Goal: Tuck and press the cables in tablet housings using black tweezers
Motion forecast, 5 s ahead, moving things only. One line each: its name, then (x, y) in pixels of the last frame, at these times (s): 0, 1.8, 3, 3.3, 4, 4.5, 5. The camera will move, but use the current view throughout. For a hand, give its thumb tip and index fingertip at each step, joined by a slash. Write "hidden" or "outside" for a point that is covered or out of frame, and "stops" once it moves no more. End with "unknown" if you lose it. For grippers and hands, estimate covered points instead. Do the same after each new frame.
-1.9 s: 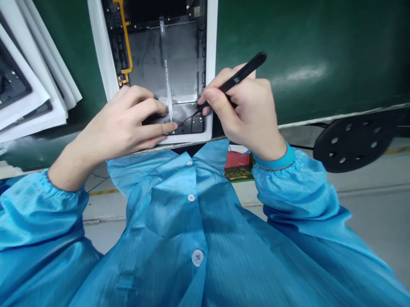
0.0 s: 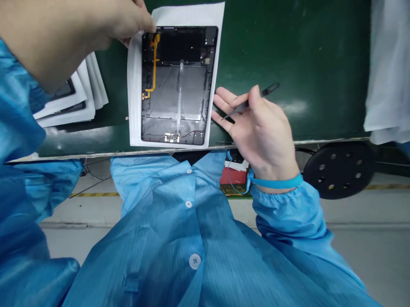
black tweezers: (249, 102) hidden (254, 82) (241, 95) (263, 27) (229, 110) (229, 112)
black tablet housing on white sheet: hidden hidden outside outside (183, 86) (177, 81) (177, 81)

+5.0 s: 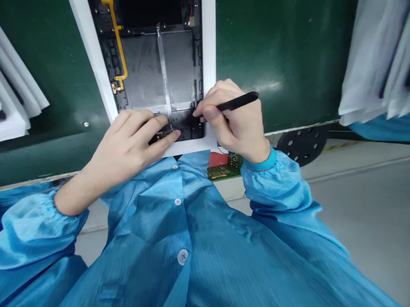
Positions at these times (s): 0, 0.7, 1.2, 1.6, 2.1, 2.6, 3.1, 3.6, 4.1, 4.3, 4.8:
black tweezers: (227, 106) (219, 117) (216, 117) (215, 117) (212, 116) (218, 104) (224, 101) (233, 101) (217, 109) (216, 106) (225, 98)
left hand: (164, 145)/(176, 135) (159, 146)/(170, 133) (157, 142)/(170, 132) (161, 147)/(167, 132) (167, 148)/(168, 131) (162, 146)/(175, 133) (162, 146)/(174, 130) (163, 146)/(174, 127) (164, 147)/(173, 129) (163, 147)/(175, 130) (163, 146)/(178, 132)
right hand: (206, 107)/(191, 119) (201, 119)/(188, 128) (196, 122)/(187, 133) (196, 122)/(185, 133) (194, 125)/(181, 132) (196, 114)/(191, 129) (207, 102)/(199, 125) (213, 103)/(200, 127) (192, 121)/(191, 132) (189, 119)/(189, 132) (198, 109)/(201, 126)

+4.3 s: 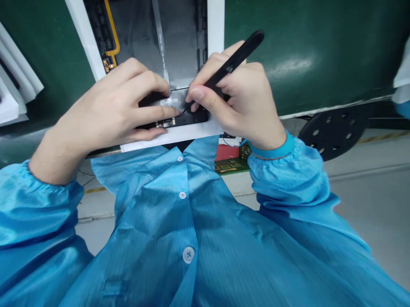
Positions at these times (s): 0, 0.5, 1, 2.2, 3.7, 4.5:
black tweezers: (222, 72) (233, 61) (238, 64) (248, 61) (233, 72) (231, 75)
left hand: (162, 129)/(175, 109) (162, 128)/(178, 111) (166, 127)/(179, 104) (168, 125)/(174, 105) (174, 130)/(171, 105) (172, 130)/(172, 104)
right hand: (187, 89)/(191, 111) (199, 78)/(204, 103) (200, 82)/(198, 102) (197, 90)/(194, 104) (197, 91)/(195, 105) (194, 93)/(193, 105)

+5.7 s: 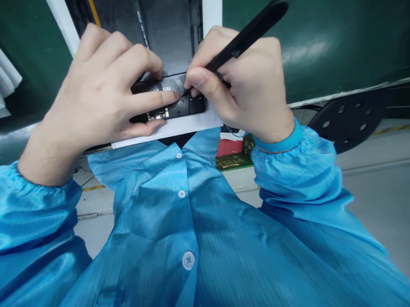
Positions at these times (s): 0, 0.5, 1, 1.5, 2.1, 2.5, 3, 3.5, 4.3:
black tweezers: (234, 48) (229, 57) (230, 43) (227, 53) (237, 35) (250, 29) (254, 28) (265, 14) (248, 10)
left hand: (161, 124)/(172, 95) (165, 125)/(170, 95) (158, 126)/(170, 94) (163, 127)/(180, 94) (168, 122)/(179, 97) (171, 119)/(179, 93) (165, 121)/(176, 93) (136, 121)/(146, 68) (110, 113)/(109, 63)
right hand: (187, 73)/(189, 96) (186, 80)/(183, 95) (193, 63)/(189, 89) (188, 79)/(181, 86) (202, 46)/(193, 75) (209, 44)/(196, 80) (212, 41)/(199, 84) (208, 33)/(195, 81) (202, 24)/(194, 73)

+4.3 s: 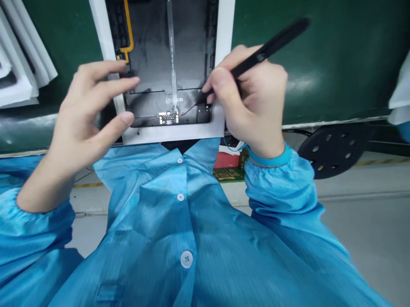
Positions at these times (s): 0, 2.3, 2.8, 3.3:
black tweezers: (251, 61) hidden (273, 65) (202, 69)

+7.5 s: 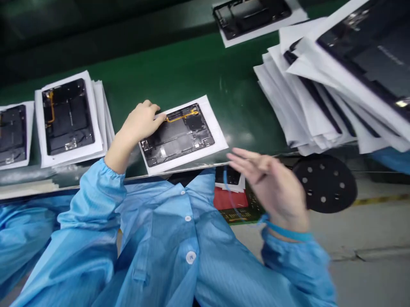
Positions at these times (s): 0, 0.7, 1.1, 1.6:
black tweezers: (261, 177) (198, 108) (188, 138) (190, 144)
black tablet housing on white sheet: (177, 135) (160, 137) (161, 131) (161, 131)
left hand: (162, 115)/(159, 112) (138, 146)/(140, 151) (163, 171)/(165, 164) (167, 168)/(172, 164)
right hand: (261, 147)/(250, 158) (195, 95)/(200, 119) (176, 144)/(177, 152) (177, 150)/(182, 157)

